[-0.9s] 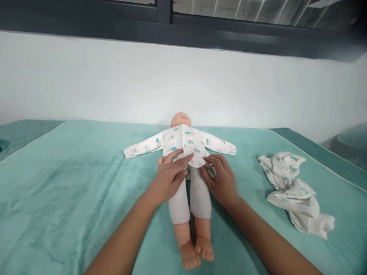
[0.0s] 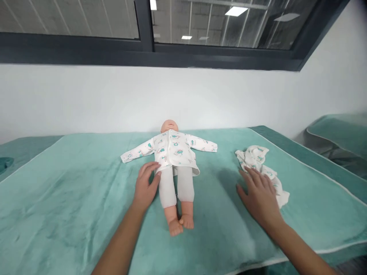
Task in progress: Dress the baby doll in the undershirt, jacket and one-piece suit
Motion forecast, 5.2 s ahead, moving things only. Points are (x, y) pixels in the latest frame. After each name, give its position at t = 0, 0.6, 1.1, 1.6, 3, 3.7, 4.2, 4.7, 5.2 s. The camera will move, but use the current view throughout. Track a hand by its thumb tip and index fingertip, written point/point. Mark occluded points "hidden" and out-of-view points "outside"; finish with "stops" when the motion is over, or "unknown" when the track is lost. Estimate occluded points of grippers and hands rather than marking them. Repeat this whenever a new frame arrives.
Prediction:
white patterned baby pants: (261, 167) (196, 216) outside outside outside outside outside (182, 242) (185, 244)
left hand: (159, 172)/(161, 166) (183, 225)/(183, 202) (146, 237)/(155, 203) (44, 213)/(83, 204) (190, 251)/(188, 204) outside/(186, 215) (181, 246)/(180, 227) unknown
right hand: (242, 185)/(240, 173) (218, 242)/(204, 219) outside/(192, 234) outside/(221, 258) (183, 247)/(168, 223) (188, 213)/(170, 199) outside/(170, 240) (198, 211)/(192, 203) (203, 199)/(204, 200)

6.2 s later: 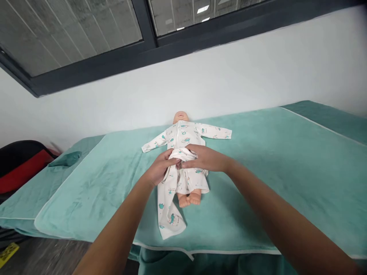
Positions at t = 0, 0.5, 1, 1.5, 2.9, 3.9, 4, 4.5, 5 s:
white patterned baby pants: (180, 182) (180, 173) (181, 180) (182, 175) (181, 201) (176, 194) (179, 195) (184, 195) (175, 192)
left hand: (182, 160)/(181, 157) (179, 148)/(177, 149) (184, 166)/(183, 163) (179, 156)/(179, 156) (167, 199)/(168, 196) (163, 174)/(162, 176) (165, 177)/(164, 179) (175, 204)/(169, 185) (166, 175)/(161, 170)
right hand: (184, 165)/(183, 156) (181, 149)/(175, 147) (179, 152)/(175, 156) (178, 156)/(173, 157) (178, 184)/(182, 185) (173, 181)/(171, 178) (175, 181)/(173, 179) (176, 183)/(176, 182) (175, 184)/(177, 179)

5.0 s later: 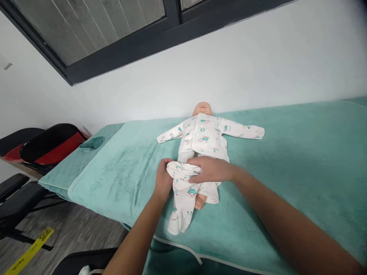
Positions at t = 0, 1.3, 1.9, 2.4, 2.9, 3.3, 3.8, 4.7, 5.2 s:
white patterned baby pants: (188, 191) (189, 179) (188, 175) (190, 178) (197, 178) (197, 178) (197, 178) (197, 165) (203, 161)
white patterned baby jacket: (204, 137) (204, 137) (204, 137) (204, 137) (204, 137) (208, 126) (226, 137) (222, 123) (222, 123)
baby doll: (200, 153) (200, 149) (200, 147) (201, 146) (199, 146) (199, 146) (199, 146) (199, 146) (201, 139)
left hand: (179, 170)/(174, 164) (173, 166)/(173, 170) (189, 194)/(192, 198) (183, 177)/(184, 183) (176, 156)/(174, 151) (194, 145)/(194, 145) (173, 154)/(171, 154) (183, 142)/(181, 145) (188, 131)/(186, 135)
right hand: (189, 183)/(191, 177) (193, 168)/(190, 166) (200, 161)/(191, 158) (194, 163)/(187, 160) (197, 152)/(200, 147) (205, 147)/(203, 148) (264, 147)/(266, 156) (216, 146)/(219, 150) (214, 127)/(221, 134)

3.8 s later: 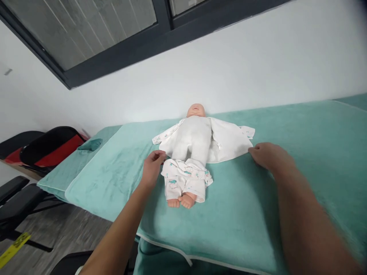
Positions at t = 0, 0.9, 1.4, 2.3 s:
white patterned baby pants: (186, 179) (188, 167) (195, 162) (195, 163)
white patterned baby jacket: (215, 139) (213, 126) stops
baby doll: (192, 150) (192, 150) (194, 142) (195, 145)
left hand: (166, 156)/(165, 156) (175, 145)/(173, 148) (181, 134)/(180, 137) (178, 132)/(179, 136)
right hand: (253, 149)/(256, 157) (206, 148)/(209, 152) (205, 129)/(213, 136) (204, 134)/(212, 131)

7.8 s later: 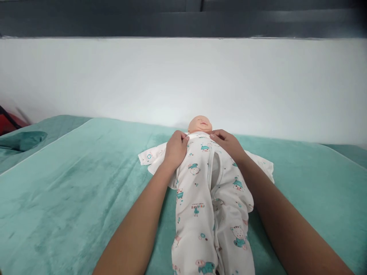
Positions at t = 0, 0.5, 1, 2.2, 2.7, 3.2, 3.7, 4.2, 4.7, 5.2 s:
white patterned baby pants: (209, 199) (210, 199) (212, 206) (215, 218) (214, 221) (213, 216) (220, 238) (218, 251) stops
white patterned baby jacket: (161, 157) (161, 157) (161, 157) (161, 157) (161, 157) (161, 157) (161, 157) (248, 185) (251, 182) (217, 174)
left hand: (186, 137)/(186, 141) (182, 140)/(185, 140) (174, 181)/(176, 178) (168, 196)/(174, 194) (173, 198)/(180, 193) (183, 194)/(185, 190) (180, 203)/(183, 208) (156, 177)/(156, 169) (157, 172)/(158, 174) (163, 159)/(160, 154)
right hand: (212, 136)/(212, 140) (213, 137)/(215, 140) (252, 196)/(254, 187) outside outside (230, 194)/(227, 194) (251, 221)/(239, 221) (277, 208)/(274, 198) (268, 173)/(261, 170) (214, 145)/(217, 151)

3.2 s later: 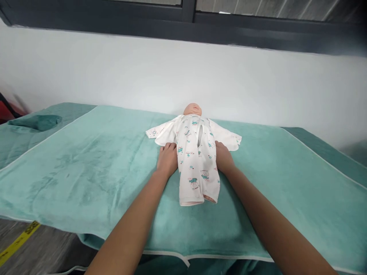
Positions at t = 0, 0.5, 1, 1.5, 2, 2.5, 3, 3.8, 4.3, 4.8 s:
white patterned baby jacket: (220, 134) (220, 134) (218, 141) (219, 137) (200, 133) (197, 134) (195, 129) (194, 134) stops
left hand: (179, 154)/(180, 152) (177, 156)/(179, 160) (160, 143)/(159, 139) (161, 139)/(161, 142) (167, 124)/(165, 122) (191, 133)/(195, 134) (196, 148)/(202, 149) (188, 116)/(190, 113) (189, 114)/(191, 115) (193, 114)/(194, 115)
right hand: (210, 152)/(208, 154) (220, 163)/(214, 164) (237, 157)/(237, 153) (228, 130)/(226, 132) (200, 118)/(202, 123) (189, 123)/(185, 119) (204, 113)/(200, 112) (195, 119)/(198, 123) (198, 118)/(198, 121) (197, 116)/(196, 115)

